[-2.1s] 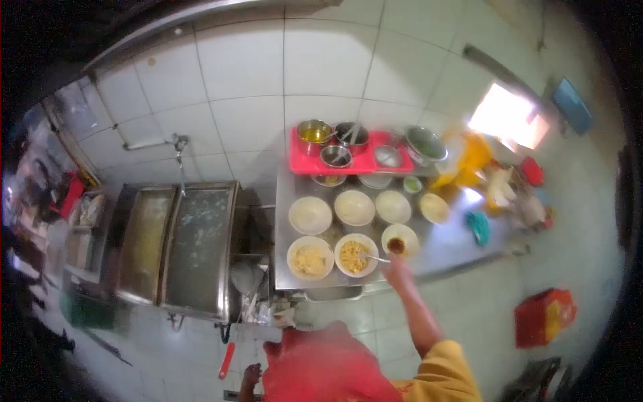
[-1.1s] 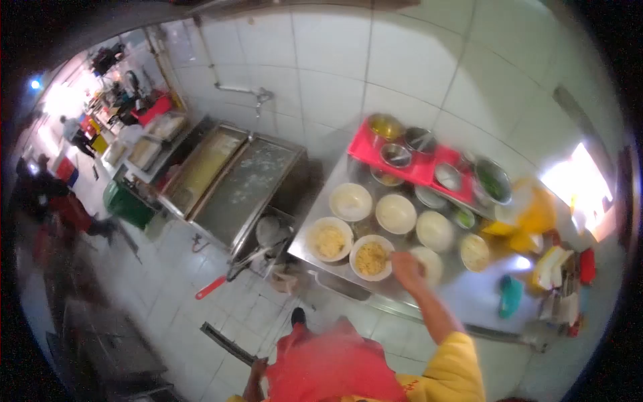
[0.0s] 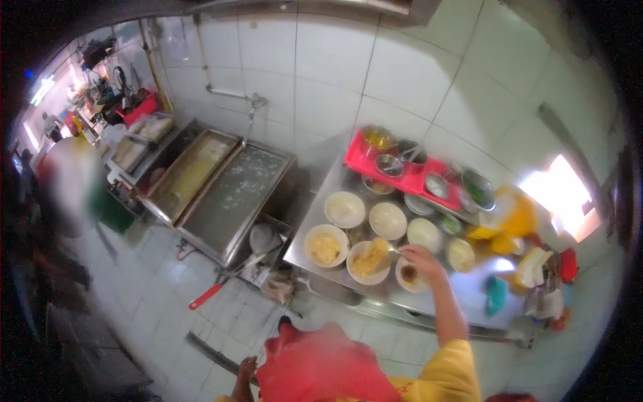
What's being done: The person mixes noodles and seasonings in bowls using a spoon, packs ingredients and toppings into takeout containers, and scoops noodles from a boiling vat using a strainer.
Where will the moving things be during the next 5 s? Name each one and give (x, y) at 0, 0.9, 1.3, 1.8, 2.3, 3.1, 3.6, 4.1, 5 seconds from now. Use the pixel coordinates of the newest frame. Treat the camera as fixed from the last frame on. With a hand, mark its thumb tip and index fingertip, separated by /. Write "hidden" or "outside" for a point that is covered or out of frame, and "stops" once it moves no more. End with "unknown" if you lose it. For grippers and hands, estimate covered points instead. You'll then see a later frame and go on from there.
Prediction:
white noodle bowl: (368, 262) (368, 262) (368, 262) (368, 262) (368, 262) (370, 263) (394, 288) (413, 308) (521, 315)
metal spoon: (391, 248) (378, 263) (394, 257) (382, 258) (381, 258) hidden hidden hidden (458, 396)
left hand: (259, 359)/(256, 354) (260, 356)/(258, 351) (253, 357)/(253, 358) (249, 346)/(252, 349) (256, 354)/(252, 350) (364, 269)/(367, 267) unknown
right hand: (404, 253)/(400, 251) (387, 264)/(389, 262) (404, 258)/(404, 252) (397, 260)/(392, 260) (393, 261)/(389, 261) (392, 278)/(391, 269) unknown

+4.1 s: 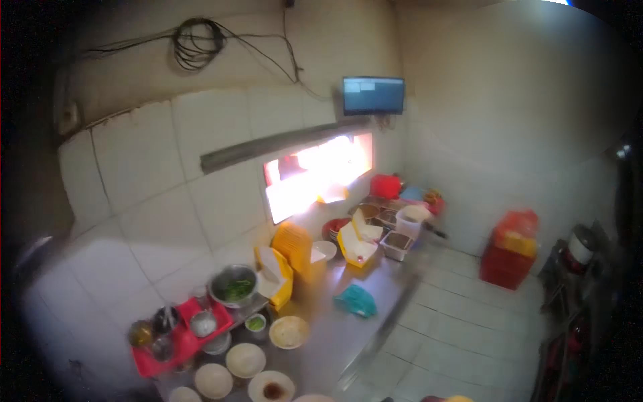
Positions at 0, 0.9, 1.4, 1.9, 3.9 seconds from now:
white noodle bowl: (313, 399) (393, 276) (371, 219) (374, 218) outside
metal spoon: hidden (457, 341) (468, 315) (474, 317) hidden
left hand: outside/(299, 401) (388, 283)/(384, 279) (369, 222)/(365, 221) (373, 223)/(367, 214) outside
right hand: outside (465, 346)/(463, 348) (472, 320)/(471, 320) (477, 325)/(474, 324) (399, 336)/(400, 338)

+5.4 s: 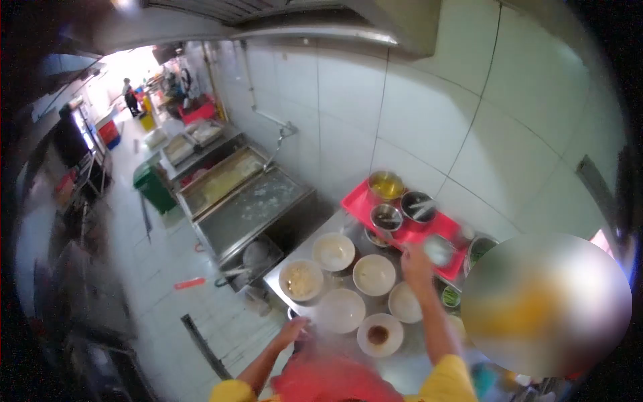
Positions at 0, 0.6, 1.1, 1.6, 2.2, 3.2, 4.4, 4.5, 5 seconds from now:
metal spoon: hidden (389, 222) (319, 262) (318, 277) (314, 269) (320, 296) (321, 300) (319, 301) (324, 285)
left hand: (304, 319)/(308, 319) (250, 356)/(253, 359) (252, 350)/(256, 354) (292, 302)/(290, 290) (288, 282)/(289, 277) stops
right hand: (404, 253)/(405, 247) (396, 226)/(400, 227) (327, 262)/(330, 260) (327, 281)/(328, 279) (329, 272)/(329, 270) (331, 293)/(334, 292) (329, 300)/(333, 300) (326, 300)/(328, 302) (342, 285)/(346, 283)

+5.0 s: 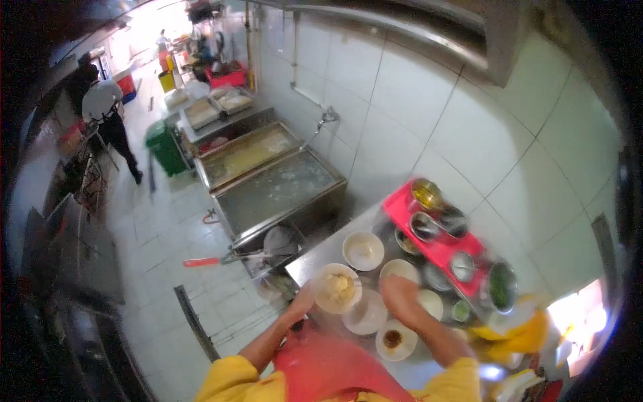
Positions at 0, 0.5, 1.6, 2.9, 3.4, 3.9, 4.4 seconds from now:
white noodle bowl: (337, 288) (334, 292) (340, 290) (333, 289) (335, 292) (335, 294) (391, 355)
metal spoon: (363, 287) (349, 296) (364, 293) (352, 307) (360, 293) (365, 301) (437, 364)
left hand: (318, 281)/(317, 277) (315, 283)/(319, 281) (321, 281)/(323, 276) (320, 278)/(322, 275) (317, 280)/(320, 275) (322, 282)/(327, 280) (379, 330)/(380, 331)
right hand: (381, 290)/(385, 288) (369, 300)/(365, 297) (374, 295)/(373, 300) (362, 308)/(364, 306) (374, 299)/(375, 300) (376, 305)/(379, 304) (406, 390)/(410, 387)

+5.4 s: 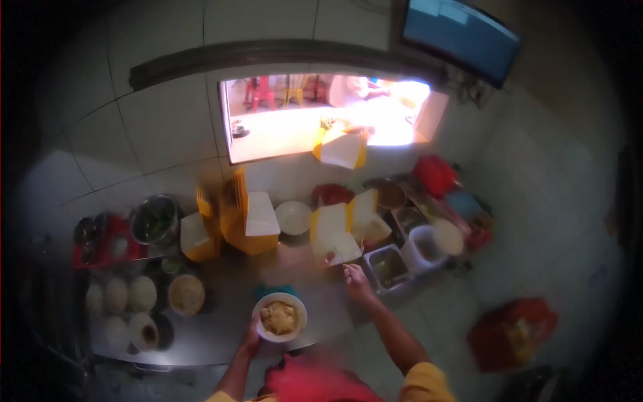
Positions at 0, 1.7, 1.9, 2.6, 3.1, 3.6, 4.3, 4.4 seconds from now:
white noodle bowl: (279, 318) (323, 264) (334, 255) (347, 233) (343, 226) (282, 325) (184, 342) (175, 347)
metal spoon: (347, 268) hidden hidden hidden hidden (295, 319) (188, 339) (188, 339)
left hand: (256, 311)/(267, 309) (303, 264)/(308, 260) (313, 253)/(318, 251) (344, 236)/(336, 224) (335, 229)/(325, 225) (272, 338)/(271, 333) (171, 354)/(173, 352) (163, 356)/(166, 351)
right hand: (347, 268)/(346, 263) (394, 216)/(383, 220) (425, 230)/(414, 230) (417, 241)/(406, 241) (399, 240)/(393, 238) (343, 299)/(330, 290) (181, 252)/(185, 244) (170, 233)/(177, 237)

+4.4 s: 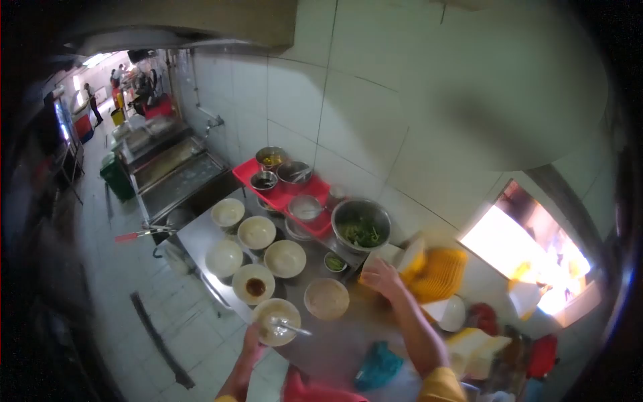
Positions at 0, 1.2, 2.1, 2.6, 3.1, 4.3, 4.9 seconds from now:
white noodle bowl: (276, 323) (202, 231) hidden hidden hidden hidden hidden
steel bowl of leafy greens: (361, 225) (326, 349) (327, 344) (344, 347) (362, 350) (452, 384) (467, 382)
left hand: (259, 320)/(261, 315) (200, 239)/(201, 234) (256, 281)/(257, 279) unknown
right hand: (378, 255)/(374, 258) (344, 370)/(343, 374) (352, 364)/(355, 364) unknown

